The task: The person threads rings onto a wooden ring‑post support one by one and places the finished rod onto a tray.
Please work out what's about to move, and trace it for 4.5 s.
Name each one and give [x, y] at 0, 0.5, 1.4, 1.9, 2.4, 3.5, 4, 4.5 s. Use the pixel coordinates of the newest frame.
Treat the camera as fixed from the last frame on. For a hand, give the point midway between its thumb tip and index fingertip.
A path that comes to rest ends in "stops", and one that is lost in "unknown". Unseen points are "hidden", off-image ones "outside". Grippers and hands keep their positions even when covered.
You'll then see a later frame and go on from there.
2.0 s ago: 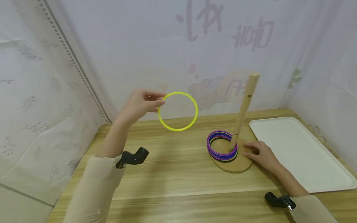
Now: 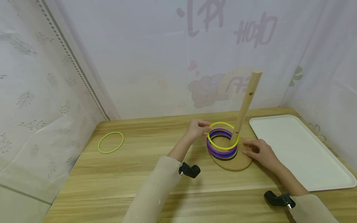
light green plastic ring: [111, 142] [111, 142] [111, 142] [111, 142] [111, 142] [111, 143] [113, 146] [121, 139]
left hand: [208, 127] [208, 131] [186, 126] [128, 132] [100, 146] [95, 150] [96, 149] [103, 138]

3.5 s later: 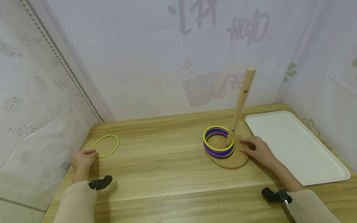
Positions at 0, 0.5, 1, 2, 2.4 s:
light green plastic ring: [105, 146] [108, 149] [116, 142] [196, 72] [242, 76]
left hand: [90, 154] [90, 152] [97, 141] [174, 62] [219, 62]

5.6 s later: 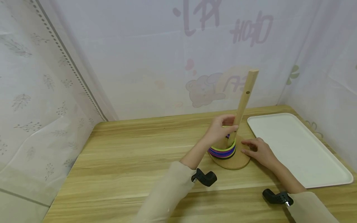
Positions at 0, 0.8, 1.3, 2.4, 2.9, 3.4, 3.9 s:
yellow plastic ring: [221, 140] [223, 137] [221, 130] [208, 130] [205, 133] [204, 137] hidden
light green plastic ring: [221, 139] [223, 136] [221, 129] [208, 129] [204, 131] [204, 136] hidden
wooden post with round base and stacked rings: [237, 123] [238, 117] [236, 107] [222, 107] [218, 110] [215, 117] hidden
white rectangular tray: [295, 147] [295, 147] [295, 147] [282, 148] [256, 150] [230, 151] hidden
left hand: [236, 122] [239, 114] [237, 103] [222, 102] [217, 106] [216, 111] unknown
right hand: [239, 147] [244, 141] [294, 131] [313, 147] [279, 149] [253, 152] unknown

